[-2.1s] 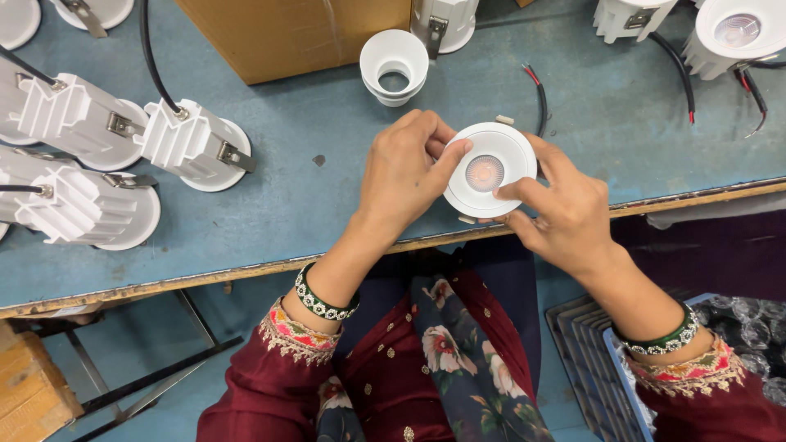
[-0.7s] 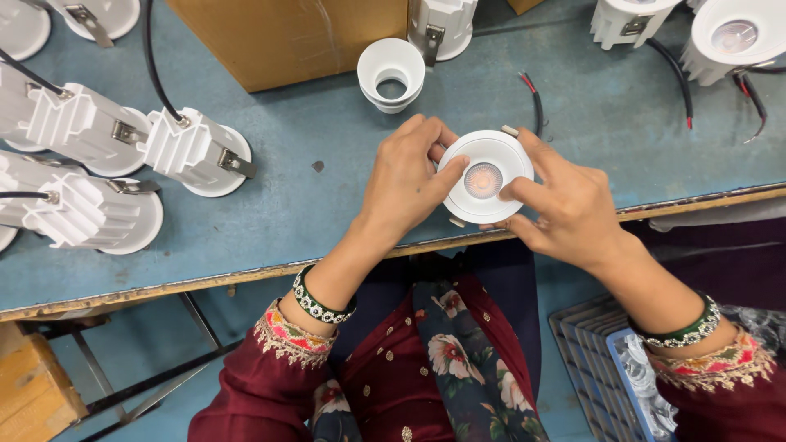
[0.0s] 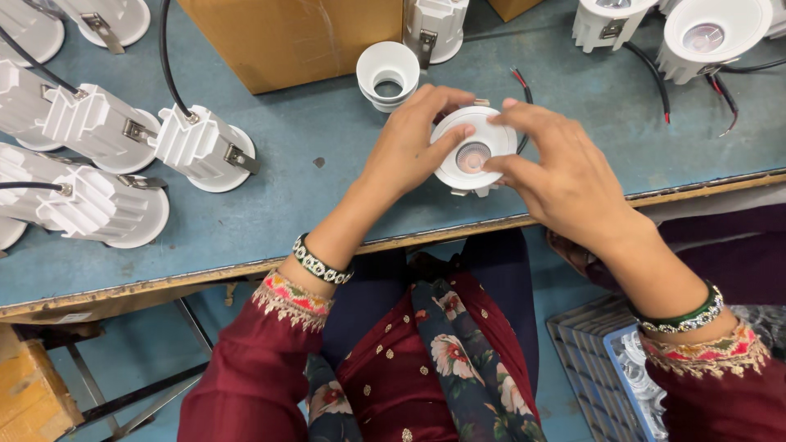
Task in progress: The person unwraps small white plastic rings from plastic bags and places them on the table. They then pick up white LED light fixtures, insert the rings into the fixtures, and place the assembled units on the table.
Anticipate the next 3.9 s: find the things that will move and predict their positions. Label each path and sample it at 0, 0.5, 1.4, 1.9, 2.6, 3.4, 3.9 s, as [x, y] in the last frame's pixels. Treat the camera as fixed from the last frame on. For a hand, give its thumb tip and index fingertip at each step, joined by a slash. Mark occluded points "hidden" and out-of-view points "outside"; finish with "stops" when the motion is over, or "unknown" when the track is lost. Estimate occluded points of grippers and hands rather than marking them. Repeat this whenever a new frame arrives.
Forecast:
white LED light fixture: [474, 150] [467, 153] [465, 153] [482, 151] [606, 87] [641, 66] [637, 60]
left hand: [473, 127]/[469, 96] [449, 144]/[446, 90] [458, 122]/[448, 111] [430, 109]/[429, 74] [403, 166]/[405, 164] [421, 169]/[416, 171] [432, 179]/[416, 181]
right hand: [502, 185]/[492, 167] [486, 207]/[486, 165] [487, 181]/[475, 176] [464, 205]/[517, 99] [556, 107]/[647, 67] [587, 98]/[677, 60] [561, 110]/[610, 83]

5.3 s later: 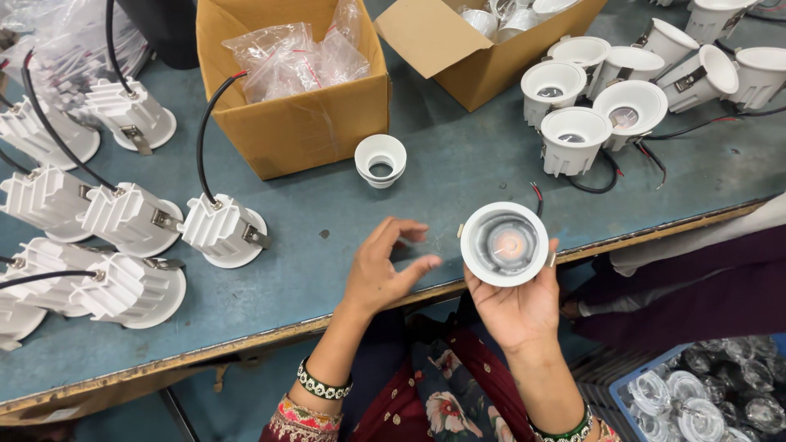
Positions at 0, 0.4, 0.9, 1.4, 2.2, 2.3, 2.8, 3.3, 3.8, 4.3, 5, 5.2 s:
white LED light fixture: [505, 244] [457, 278] [483, 286] [436, 241] [430, 278] [430, 278] [431, 280] [431, 281] [432, 281] [433, 276] stops
small white plastic ring: [381, 158] [381, 158] [381, 158] [381, 158] [378, 156] [376, 153] [364, 220] [365, 221] [372, 215] [432, 269] stops
left hand: [438, 263]/[422, 228] [470, 323]/[439, 232] [497, 333]/[474, 264] [409, 207]/[378, 155] [392, 174]/[366, 142] [392, 171]/[363, 138] [376, 250]/[359, 196] [379, 250]/[358, 198] [387, 245]/[371, 189] [441, 309]/[430, 238] [447, 300]/[423, 235] [452, 303]/[420, 237]
right hand: [558, 239]/[511, 220] [505, 299]/[448, 277] [461, 333]/[472, 279] [432, 286]/[441, 219] [439, 316]/[430, 244] [439, 315]/[431, 242] [438, 315]/[429, 247] [439, 313]/[430, 247] [440, 312]/[430, 246] [439, 312]/[433, 244] [439, 307]/[431, 240] [440, 305]/[430, 240]

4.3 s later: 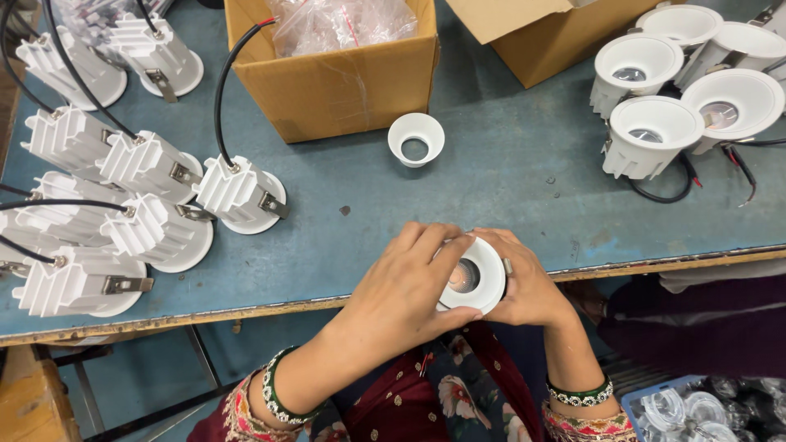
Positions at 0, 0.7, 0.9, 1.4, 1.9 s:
left hand: [472, 319]/[470, 238] [481, 309]/[462, 232] [485, 312]/[458, 233] [494, 313]/[444, 249] [498, 303]/[452, 241]

